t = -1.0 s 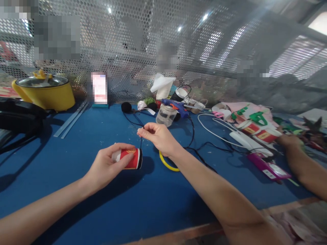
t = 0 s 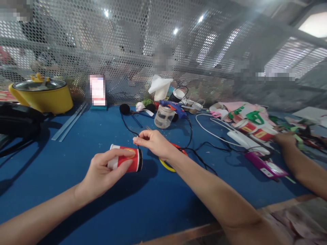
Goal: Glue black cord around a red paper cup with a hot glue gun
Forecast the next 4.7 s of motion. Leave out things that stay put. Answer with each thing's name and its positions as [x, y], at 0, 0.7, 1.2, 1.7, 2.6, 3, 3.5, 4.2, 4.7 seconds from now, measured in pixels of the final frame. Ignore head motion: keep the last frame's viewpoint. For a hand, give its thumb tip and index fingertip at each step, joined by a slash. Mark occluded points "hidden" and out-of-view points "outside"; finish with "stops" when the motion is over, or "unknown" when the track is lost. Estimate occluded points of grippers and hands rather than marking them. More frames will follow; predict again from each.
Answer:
red paper cup: [126, 159] [125, 158] [123, 152] [126, 153] [124, 161] [123, 159] stops
black cord: [138, 144] [136, 141] [136, 140] [137, 140] [124, 143] [122, 140] stops
blue hot glue gun: [174, 108] [174, 108] [174, 108] [174, 108] [174, 108] [175, 107] [175, 114] [159, 155] [159, 159]
left hand: [129, 160]/[133, 156] [128, 157]/[130, 152] [125, 156]/[127, 151] [127, 149]/[125, 136] [131, 153]/[131, 153] [130, 153]/[130, 152] stops
right hand: [132, 138]/[137, 144] [131, 141]/[138, 148] [137, 131]/[142, 144] [137, 145]/[141, 151] [176, 100]/[171, 107] [171, 108]/[173, 115] [168, 127]/[165, 122] [155, 164]/[154, 166] [156, 167]/[159, 174]

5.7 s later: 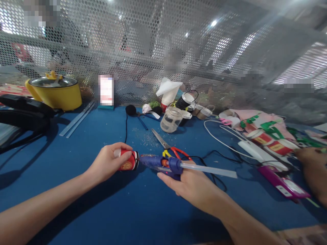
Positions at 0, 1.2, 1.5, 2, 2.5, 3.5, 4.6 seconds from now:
blue hot glue gun: [164, 165] [164, 167] [165, 166] [164, 161] [163, 160] [163, 159] [161, 157]
right hand: [160, 172]/[164, 179] [161, 175]/[165, 180] [162, 174]/[165, 180] [160, 169]/[163, 176] [159, 168]/[161, 176] [160, 168]/[160, 173] [158, 164]/[166, 178]

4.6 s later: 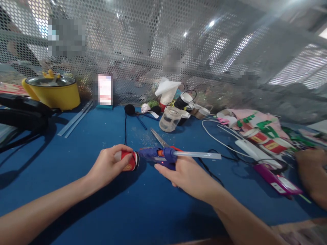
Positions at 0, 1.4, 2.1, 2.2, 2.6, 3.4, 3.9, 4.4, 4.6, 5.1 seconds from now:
red paper cup: [127, 161] [127, 160] [127, 161] [126, 160] [127, 161] [127, 161] [126, 156] [126, 154] [126, 154] [129, 158]
blue hot glue gun: [160, 156] [162, 158] [163, 161] [163, 160] [161, 156] [163, 158] [174, 141] [179, 117] [180, 111] [182, 110]
left hand: [131, 155]/[132, 153] [131, 154]/[132, 153] [131, 154]/[132, 153] [131, 154]/[132, 153] [130, 156]/[133, 154] [131, 155]/[133, 153] [130, 150]/[131, 148] [131, 150]/[131, 147] [130, 149]/[131, 146] [133, 159]/[137, 154]
right hand: [158, 164]/[165, 177] [159, 166]/[162, 174] [160, 168]/[164, 176] [160, 168]/[163, 175] [159, 164]/[164, 175] [160, 167]/[165, 176] [171, 153]/[177, 157] unknown

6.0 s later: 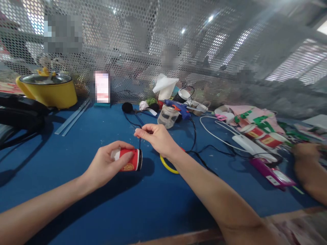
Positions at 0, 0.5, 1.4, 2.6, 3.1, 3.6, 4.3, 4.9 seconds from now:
red paper cup: [128, 160] [128, 159] [126, 159] [123, 146] [121, 150] [123, 156] [118, 145] [118, 150]
black cord: [140, 143] [140, 144] [136, 139] [128, 134] [128, 135] [122, 137] [117, 128] [118, 132]
blue hot glue gun: [179, 108] [179, 108] [179, 108] [179, 108] [179, 108] [179, 108] [179, 101] [156, 142]
left hand: [135, 152]/[133, 150] [132, 156]/[134, 151] [130, 155]/[132, 150] [125, 145]/[124, 130] [126, 147]/[128, 139] [128, 149]/[130, 149] [121, 138]/[123, 139] [123, 142]/[124, 144]
right hand: [134, 130]/[135, 137] [134, 134]/[135, 141] [130, 140]/[133, 147] [138, 144]/[139, 150] [143, 131]/[135, 131] unknown

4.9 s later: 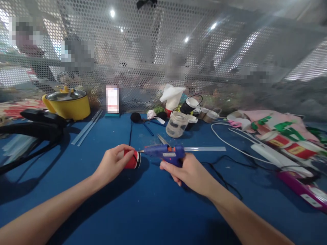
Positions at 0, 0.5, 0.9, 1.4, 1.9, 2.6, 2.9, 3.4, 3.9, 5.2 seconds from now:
blue hot glue gun: [167, 152] [165, 160] [164, 164] [165, 164] [166, 160] [167, 159] [164, 155] [163, 155] [165, 157] [166, 163]
right hand: [161, 162]/[163, 169] [160, 167]/[166, 174] [162, 170]/[162, 173] [162, 170]/[161, 171] [162, 168]/[164, 172] [164, 167]/[167, 174] [162, 163]/[169, 172] [163, 164]/[169, 172] [164, 165]/[169, 175] [164, 172]/[166, 177]

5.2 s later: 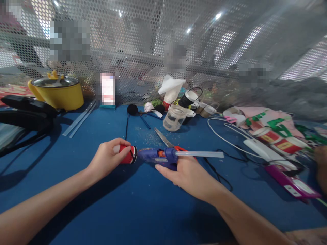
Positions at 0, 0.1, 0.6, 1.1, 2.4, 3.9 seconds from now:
blue hot glue gun: [161, 156] [162, 153] [159, 148] [161, 150] [159, 148] [186, 108]
left hand: [131, 147]/[130, 148] [131, 148]/[132, 149] [131, 150]/[132, 149] [131, 149]/[132, 149] [131, 149]/[131, 149] [131, 154]/[137, 150]
right hand: [159, 165]/[161, 170] [159, 161]/[162, 168] [157, 157]/[162, 164] [156, 158]/[164, 168] [156, 157]/[156, 161] [138, 132]/[138, 147]

